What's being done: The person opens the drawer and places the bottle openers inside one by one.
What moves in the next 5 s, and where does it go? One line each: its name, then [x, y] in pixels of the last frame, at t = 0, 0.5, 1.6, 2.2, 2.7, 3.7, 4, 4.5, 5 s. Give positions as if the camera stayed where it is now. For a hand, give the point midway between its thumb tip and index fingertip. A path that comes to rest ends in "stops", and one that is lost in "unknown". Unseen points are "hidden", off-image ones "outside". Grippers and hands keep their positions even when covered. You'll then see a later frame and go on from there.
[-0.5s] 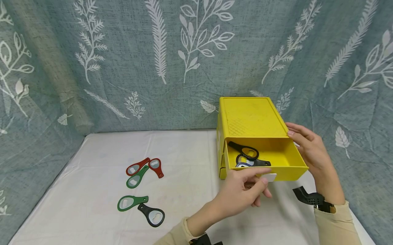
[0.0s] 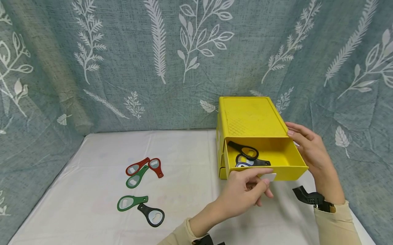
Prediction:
yellow top drawer: [266, 161] [265, 162] [265, 161] [262, 156] [261, 153] [257, 148] stops
left hand: [263, 174] [262, 176] [259, 172] [254, 163] [254, 158] [250, 149] [250, 146] [241, 156] [243, 166]

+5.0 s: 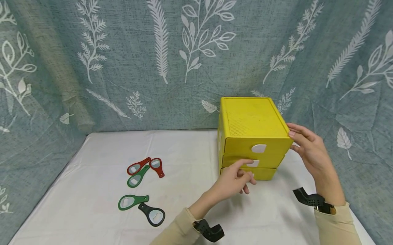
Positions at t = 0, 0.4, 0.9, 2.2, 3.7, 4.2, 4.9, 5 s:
yellow middle drawer: [254, 161] [254, 161] [253, 161] [253, 161] [255, 165] [257, 172] stops
left hand: [244, 166] [248, 165] [247, 166] [243, 163] [247, 169] [250, 182] [250, 187] [250, 188]

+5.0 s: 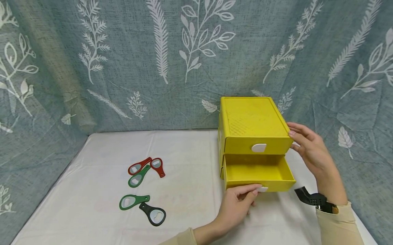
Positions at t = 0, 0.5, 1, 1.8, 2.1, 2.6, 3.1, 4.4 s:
red bottle opener: [158, 166] [158, 166] [158, 166] [158, 166] [158, 166] [158, 166] [158, 167] [169, 165]
left hand: [251, 187] [250, 187] [250, 187] [233, 196] [189, 176] [154, 167] [152, 165] [155, 166]

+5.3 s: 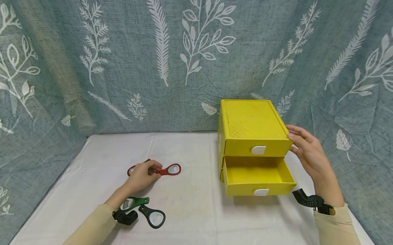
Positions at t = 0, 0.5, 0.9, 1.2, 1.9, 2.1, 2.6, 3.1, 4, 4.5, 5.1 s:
red bottle opener: [170, 170] [170, 170] [168, 173] [169, 172] [168, 175] [167, 175] [167, 174] [167, 173] [201, 166] [231, 166] [243, 182]
left hand: [155, 170] [156, 169] [156, 166] [158, 173] [158, 176] [158, 177] [158, 173] [158, 172] [187, 169] [216, 167] [229, 166]

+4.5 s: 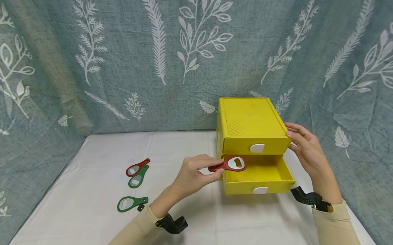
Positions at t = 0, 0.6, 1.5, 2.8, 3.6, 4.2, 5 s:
red bottle opener: [230, 165] [242, 181] stops
left hand: [214, 166] [228, 165] [156, 167] [126, 167] [130, 168] stops

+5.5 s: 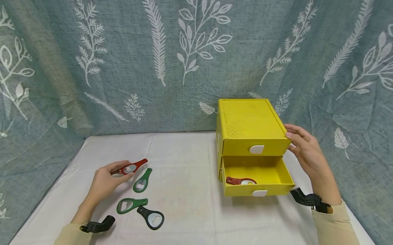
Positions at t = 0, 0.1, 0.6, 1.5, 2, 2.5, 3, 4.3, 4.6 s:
red bottle opener: [132, 167] [135, 165] [165, 160] [242, 165] [238, 173] stops
left hand: [127, 167] [128, 165] [154, 161] [230, 167] [234, 165] [226, 160] [227, 162] [166, 165] [148, 164]

